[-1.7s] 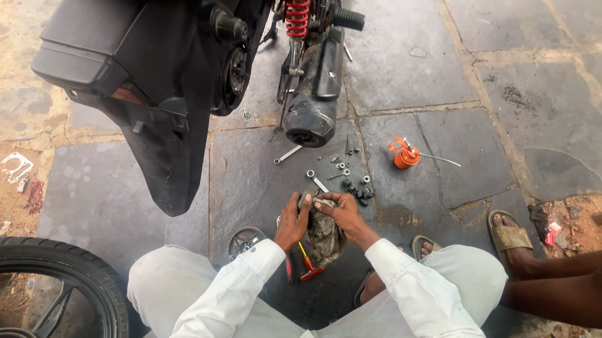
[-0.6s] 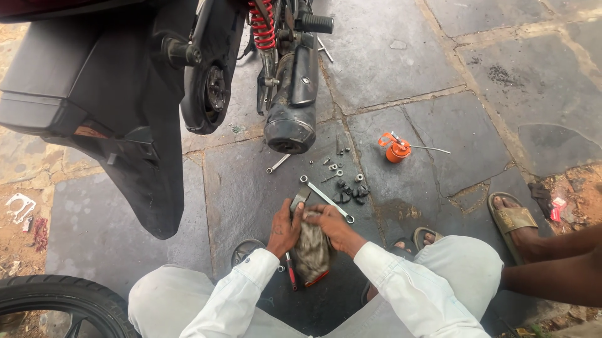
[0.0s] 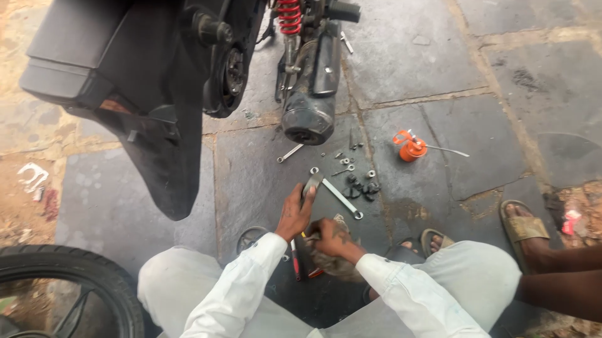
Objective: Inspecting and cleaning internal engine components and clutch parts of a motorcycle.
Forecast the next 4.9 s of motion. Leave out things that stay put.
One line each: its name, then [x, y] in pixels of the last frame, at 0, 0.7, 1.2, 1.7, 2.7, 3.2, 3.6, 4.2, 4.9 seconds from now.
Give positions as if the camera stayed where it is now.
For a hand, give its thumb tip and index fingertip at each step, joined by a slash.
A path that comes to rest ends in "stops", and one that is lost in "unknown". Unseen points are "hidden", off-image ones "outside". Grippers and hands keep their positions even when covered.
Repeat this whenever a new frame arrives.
dirty grey-brown rag: [337, 258] [318, 227] [329, 224] [350, 232] [324, 231] [316, 241] [319, 239] [334, 220] [334, 225]
left hand: [312, 190]/[305, 188] [301, 179]/[311, 185] [311, 185]/[318, 188] [286, 176]/[295, 178] [302, 183]/[309, 186] [299, 186]/[295, 182] [287, 181]/[299, 186] [281, 175]/[295, 186] [285, 168]/[299, 181]
right hand: [312, 243]/[309, 234] [317, 209]/[312, 199] [322, 208]/[323, 201] [335, 209]/[336, 199] [316, 213]/[313, 205] [315, 210]/[313, 204] [317, 213]/[316, 206] [330, 214]/[331, 172] [332, 192]/[328, 181]

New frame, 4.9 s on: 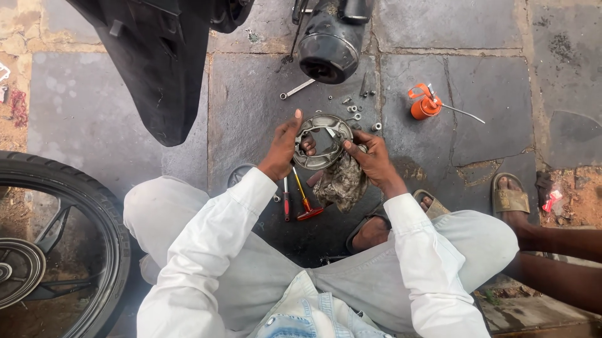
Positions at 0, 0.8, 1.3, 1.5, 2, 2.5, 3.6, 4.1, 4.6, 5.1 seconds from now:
ring-shaped metal brake shoe assembly: [322, 142] [323, 150] [319, 153] [317, 171] [323, 157] [330, 173] [326, 179] [327, 177] [323, 179] [322, 177]
dirty grey-brown rag: [340, 181] [338, 184] [338, 184] [363, 172] [343, 194] [367, 182] [355, 209] [356, 209] [352, 211] [346, 209]
left hand: [298, 111]/[311, 129] [316, 137]/[316, 149] [318, 136]/[316, 144] [328, 151]/[320, 154] [306, 129]/[311, 138] [319, 146]/[333, 144] [323, 149]/[331, 154] [322, 148]/[331, 154] [322, 150]/[330, 155] [320, 146]/[326, 153]
right hand: [345, 145]/[340, 133] [325, 153]/[337, 144] [328, 152]/[341, 150] [327, 161]/[334, 153] [344, 159]/[343, 141] [331, 170]/[342, 163] [336, 180]/[348, 174] [336, 179]/[348, 174] [333, 180]/[343, 171] [330, 178]/[339, 170]

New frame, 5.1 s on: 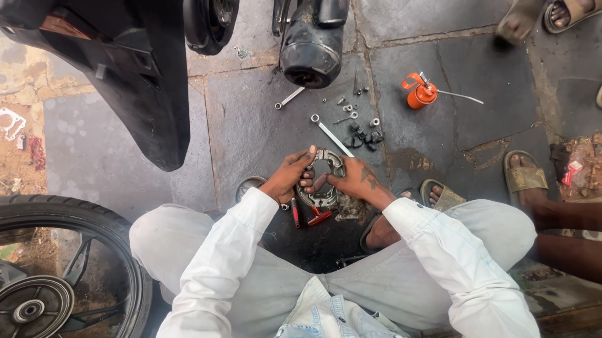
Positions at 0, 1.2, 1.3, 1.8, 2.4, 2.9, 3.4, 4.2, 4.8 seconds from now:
ring-shaped metal brake shoe assembly: [320, 178] [301, 152] [289, 148] [290, 151] [264, 148] [245, 149] [230, 150] [280, 158] [285, 147]
dirty grey-brown rag: [350, 207] [352, 204] [349, 184] [356, 175] [348, 187] [319, 227] [319, 227] [308, 223] [314, 194]
left hand: [313, 148]/[321, 154] [287, 130]/[288, 131] [274, 126]/[275, 129] [269, 128]/[272, 136] [253, 128]/[249, 136] [204, 131]/[171, 126] [217, 122]/[199, 111] [278, 145]/[276, 137] [276, 127]/[279, 131]
right hand: [328, 178]/[337, 169] [319, 176]/[327, 158] [317, 174]/[318, 130] [357, 136]/[358, 112] [326, 219]/[312, 200] [319, 199]/[310, 180] [328, 203]/[321, 185] [305, 216]/[319, 185] [324, 176]/[327, 174]

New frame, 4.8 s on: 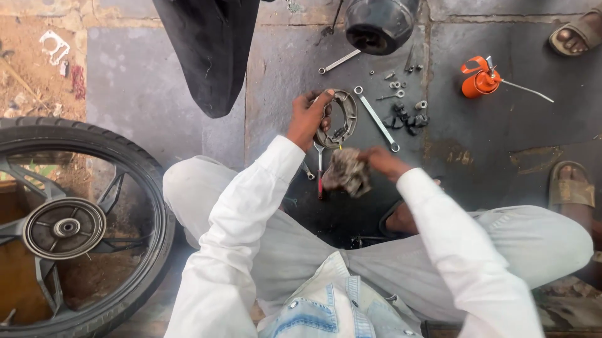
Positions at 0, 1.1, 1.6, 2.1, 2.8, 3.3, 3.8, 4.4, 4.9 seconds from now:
ring-shaped metal brake shoe assembly: [334, 118] [343, 120] [356, 121] [347, 112] [353, 134] [348, 139] [343, 160] [344, 150] [319, 148]
dirty grey-brown rag: [346, 173] [356, 133] [368, 131] [360, 160] [390, 125] [362, 193] stops
left hand: [331, 95]/[330, 100] [338, 100]/[350, 108] [352, 99]/[360, 105] [331, 88]/[337, 99] [360, 112]/[363, 115] [353, 119]/[344, 126] [358, 117]/[356, 129] [351, 117]/[346, 121] [268, 44]/[251, 46]
right hand: [360, 156]/[362, 155] [349, 150]/[350, 130] [364, 128]/[370, 110] [372, 143]/[374, 124] [366, 140]/[376, 115] [358, 155]/[364, 119] [353, 153]/[359, 139] [340, 152]/[344, 141] [307, 142]/[316, 131]

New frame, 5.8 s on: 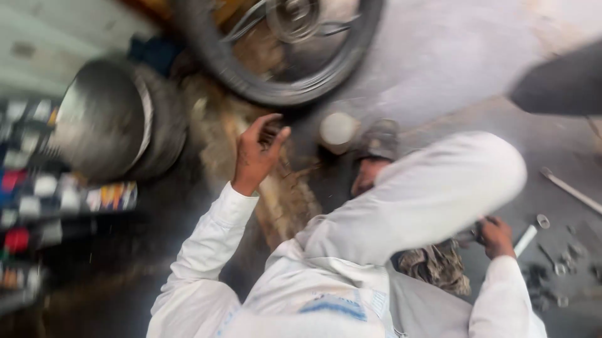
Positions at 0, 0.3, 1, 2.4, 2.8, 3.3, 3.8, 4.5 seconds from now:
ring-shaped metal brake shoe assembly: [473, 232] [467, 237] [452, 248] stops
dirty grey-brown rag: [433, 266] [433, 266] [433, 266] [433, 266] [451, 279] [407, 262] [384, 251] [384, 251]
grimy plastic jar of small parts: [338, 135] [331, 123] [328, 120] [538, 296] [556, 337] [541, 310] [527, 304] [505, 267]
round grey jar lid: [338, 128] [332, 117] [321, 104] [551, 296] outside [569, 317] [533, 310] [512, 279]
left hand: [289, 131]/[280, 114] [333, 150]/[313, 101] [338, 127]/[307, 99] [525, 299]/[598, 293] [439, 276]/[448, 293] [426, 264]/[423, 261] [465, 257]/[469, 258] [476, 268]/[553, 257]
right hand: [478, 215]/[479, 216] [449, 204]/[457, 199] [522, 209]/[522, 203] [514, 300]/[575, 323] [552, 333]/outside [541, 308]/outside [511, 313]/outside [576, 323]/outside

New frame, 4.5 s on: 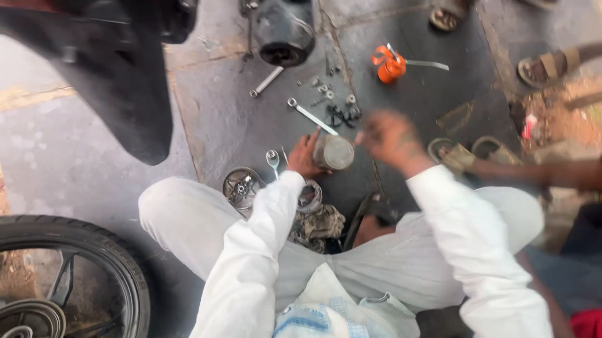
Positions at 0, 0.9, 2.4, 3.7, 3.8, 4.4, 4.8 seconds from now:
grimy plastic jar of small parts: [330, 153] [339, 155] [342, 149] [342, 149] [342, 147] [345, 148] [337, 141]
round grey jar lid: [338, 153] hidden [383, 129] stops
left hand: [330, 177]/[318, 127] [344, 170]/[332, 131] [342, 173]/[324, 136] [341, 173]/[323, 135] [342, 172]/[323, 135] [351, 170]/[326, 131] [346, 157]/[315, 128]
right hand: [358, 140]/[368, 125] [346, 166]/[331, 149] [362, 163]/[347, 126] [354, 161]/[347, 122] [354, 161]/[348, 122] [342, 171]/[350, 141] [342, 171]/[353, 142]

